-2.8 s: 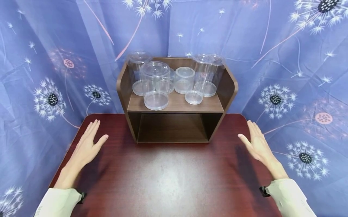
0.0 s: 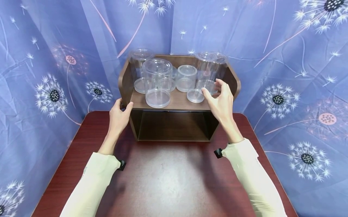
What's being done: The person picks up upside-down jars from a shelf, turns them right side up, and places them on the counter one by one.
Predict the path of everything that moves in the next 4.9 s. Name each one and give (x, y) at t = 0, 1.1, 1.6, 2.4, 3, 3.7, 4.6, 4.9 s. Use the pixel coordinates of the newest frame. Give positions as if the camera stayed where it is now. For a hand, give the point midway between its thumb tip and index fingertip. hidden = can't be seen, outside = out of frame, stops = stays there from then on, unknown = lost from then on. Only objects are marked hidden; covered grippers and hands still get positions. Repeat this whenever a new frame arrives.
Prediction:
tall narrow clear plastic jar: (201, 78) (200, 79) (201, 79) (211, 84) (223, 89) (231, 106) (216, 126) (211, 128)
right hand: (211, 84) (204, 72) (204, 73) (217, 78) (227, 86) (236, 105) (222, 124) (217, 127)

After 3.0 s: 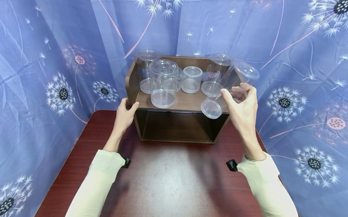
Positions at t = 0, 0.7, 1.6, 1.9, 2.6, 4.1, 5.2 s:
tall narrow clear plastic jar: (229, 91) (236, 108) (221, 127) (216, 130) (204, 135) (191, 142) (168, 138)
left hand: (137, 102) (137, 101) (137, 101) (133, 103) (155, 133) (179, 153) (154, 148)
right hand: (233, 87) (242, 106) (227, 125) (222, 129) (211, 135) (198, 142) (229, 120)

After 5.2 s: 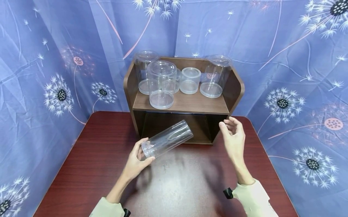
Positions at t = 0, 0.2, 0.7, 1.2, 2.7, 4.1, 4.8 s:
tall narrow clear plastic jar: (167, 139) (162, 139) (147, 135) (139, 135) (143, 142) (147, 144) (148, 144)
left hand: (152, 149) (146, 147) (130, 143) (123, 138) (137, 134) (146, 134) (146, 130)
right hand: (227, 120) (234, 116) (235, 108) (231, 106) stops

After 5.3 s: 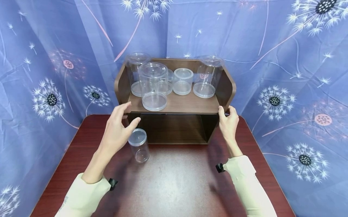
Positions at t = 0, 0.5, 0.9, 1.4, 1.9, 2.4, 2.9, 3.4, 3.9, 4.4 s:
large wide clear plastic jar: (154, 86) (154, 86) (154, 86) (154, 86) (155, 86) (156, 88) (155, 91) (153, 99) (154, 107) (161, 117)
left hand: (136, 111) (142, 84) (147, 77) (152, 76) (154, 75) (154, 77) (150, 80) (147, 89) (145, 99) (153, 108)
right hand: (224, 107) (224, 107) (223, 107) (223, 107) (224, 107) (224, 107) (223, 107) (223, 107) (222, 107) (224, 118)

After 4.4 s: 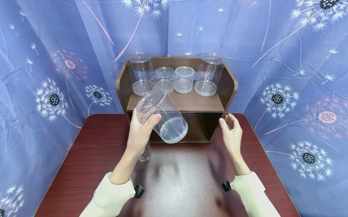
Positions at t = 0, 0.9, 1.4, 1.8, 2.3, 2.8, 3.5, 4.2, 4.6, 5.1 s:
large wide clear plastic jar: (163, 116) (173, 131) (178, 136) (179, 137) (181, 138) (190, 137) (208, 136) (222, 134) (226, 133) (231, 131)
left hand: (154, 107) (162, 122) (167, 127) (168, 130) (167, 131) (147, 122) (122, 113) (122, 106) (126, 104) (127, 102)
right hand: (226, 116) (198, 145) (190, 148) (191, 149) (194, 149) (203, 146) (224, 143) (243, 135) (247, 131) (249, 127)

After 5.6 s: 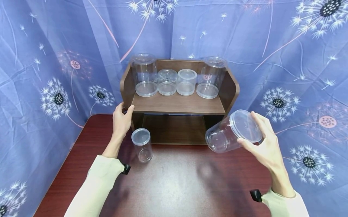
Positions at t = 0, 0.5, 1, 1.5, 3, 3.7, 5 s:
large wide clear plastic jar: (232, 131) (228, 132) (218, 139) (213, 143) (210, 148) stops
right hand: (247, 127) (238, 128) (227, 132) (220, 137) (216, 141) (215, 142) (228, 110)

